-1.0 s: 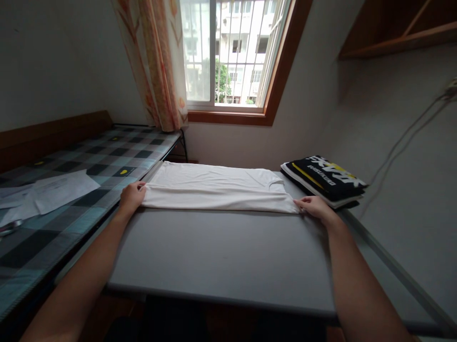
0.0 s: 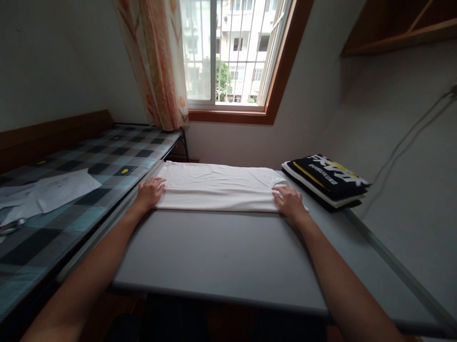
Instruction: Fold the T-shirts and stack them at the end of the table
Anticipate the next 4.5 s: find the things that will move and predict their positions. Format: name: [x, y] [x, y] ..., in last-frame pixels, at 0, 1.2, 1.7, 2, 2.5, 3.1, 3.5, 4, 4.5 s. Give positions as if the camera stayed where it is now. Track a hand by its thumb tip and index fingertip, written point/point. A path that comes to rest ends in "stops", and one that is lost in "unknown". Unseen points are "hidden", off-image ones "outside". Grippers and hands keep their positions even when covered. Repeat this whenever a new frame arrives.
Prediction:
left hand: [163, 186]/[165, 181] [153, 182]/[153, 182] [150, 186]/[149, 181] [149, 182]/[147, 181] [144, 177]/[145, 183] [146, 183]/[145, 186] [148, 186]/[146, 187] [165, 190]/[168, 189] [165, 187]/[166, 188]

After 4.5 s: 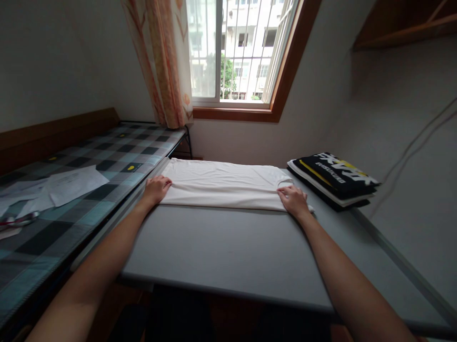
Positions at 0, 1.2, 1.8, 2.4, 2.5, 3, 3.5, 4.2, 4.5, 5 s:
left hand: [171, 184]/[171, 184] [187, 193]/[191, 186] [170, 184]/[169, 185] [170, 183]/[169, 181] [170, 184]/[169, 181] [169, 186]/[169, 181] [168, 191]/[168, 186] [188, 206]/[188, 187] [185, 199]/[186, 192] [180, 192]/[178, 193]
right hand: [279, 192]/[277, 192] [292, 193]/[291, 193] [293, 191]/[291, 191] [293, 191]/[291, 191] [293, 191]/[291, 191] [295, 194]/[293, 195] [301, 200]/[300, 202] [275, 199]/[281, 189] [292, 196]/[288, 196] [295, 200]/[298, 203]

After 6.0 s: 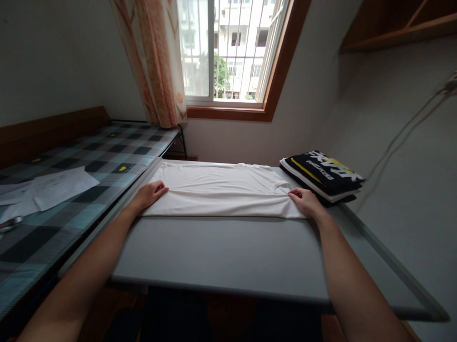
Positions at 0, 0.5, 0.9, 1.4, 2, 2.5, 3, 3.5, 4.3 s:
white T-shirt: [219, 189] [219, 189] [220, 189] [220, 189] [219, 190] [218, 190] [219, 191] [220, 192] [218, 205]
left hand: [169, 189]/[163, 193] [169, 189]/[165, 192] [170, 189]/[166, 191] [165, 186]/[160, 191] [191, 201]/[195, 190] [193, 206]/[198, 192] [175, 200]/[179, 192] [170, 208]/[174, 194] [159, 222]/[165, 205]
right hand: [289, 195]/[288, 196] [288, 193]/[286, 192] [258, 193]/[257, 195] [257, 193]/[256, 195] [247, 200]/[245, 189] [264, 201]/[263, 191] [269, 201]/[268, 190] [271, 205]/[270, 194] [275, 222]/[274, 207]

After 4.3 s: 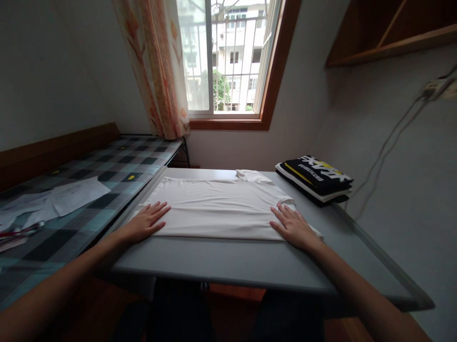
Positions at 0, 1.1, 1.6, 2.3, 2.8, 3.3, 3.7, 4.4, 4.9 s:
white T-shirt: [218, 207] [211, 210] [210, 210] [211, 212] [210, 210] stops
left hand: [165, 223]/[170, 208] [247, 203]/[251, 195] [237, 172]/[238, 171] [241, 173]/[241, 172] [248, 181]/[256, 176] [244, 184]/[247, 180] [242, 182]/[243, 175] [244, 176]/[242, 176] [239, 182]/[240, 179]
right hand: [271, 222]/[271, 209] [261, 179]/[261, 178] [263, 178]/[263, 177] [261, 181]/[261, 180] [267, 176]/[265, 177] [263, 180]/[261, 176] [264, 178]/[262, 177] [261, 189]/[262, 190] [263, 188]/[263, 190]

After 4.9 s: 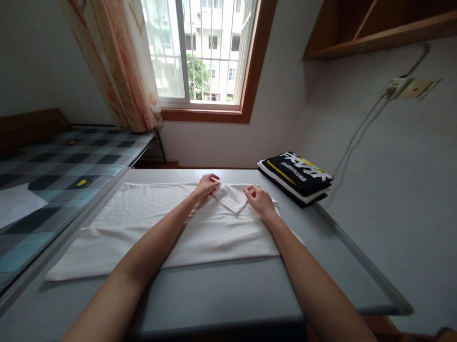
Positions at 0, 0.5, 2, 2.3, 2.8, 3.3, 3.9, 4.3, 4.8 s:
left hand: [219, 184]/[220, 180] [218, 184]/[221, 182] [222, 187]/[220, 189] [222, 189]/[222, 185] [220, 190]/[220, 185] [218, 185]/[221, 185] [214, 195]/[218, 188] [214, 200]/[219, 189] [220, 191]/[222, 191]
right hand: [245, 190]/[246, 193] [254, 190]/[255, 185] [255, 191]/[252, 187] [254, 190]/[253, 187] [250, 191]/[250, 189] [238, 213]/[233, 210] [241, 213]/[233, 208] [239, 206]/[237, 206] [244, 194]/[240, 193]

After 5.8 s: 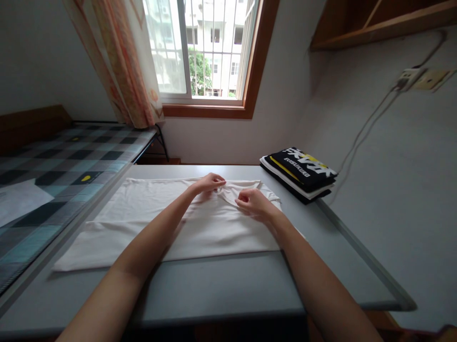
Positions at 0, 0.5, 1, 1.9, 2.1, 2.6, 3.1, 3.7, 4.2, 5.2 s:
left hand: [227, 185]/[226, 186] [222, 182]/[222, 182] [226, 182]/[223, 181] [220, 184]/[222, 180] [219, 184]/[222, 181] [228, 188]/[232, 189] [225, 185]/[230, 187] [227, 185]/[232, 185] [225, 195]/[230, 188] [163, 181]/[167, 175]
right hand: [237, 201]/[242, 206] [229, 201]/[229, 201] [222, 205]/[219, 201] [215, 212]/[214, 205] [217, 210]/[213, 204] [249, 186]/[250, 184] [247, 190]/[250, 182] [242, 193]/[244, 182] [238, 198]/[237, 188] [255, 188]/[251, 181]

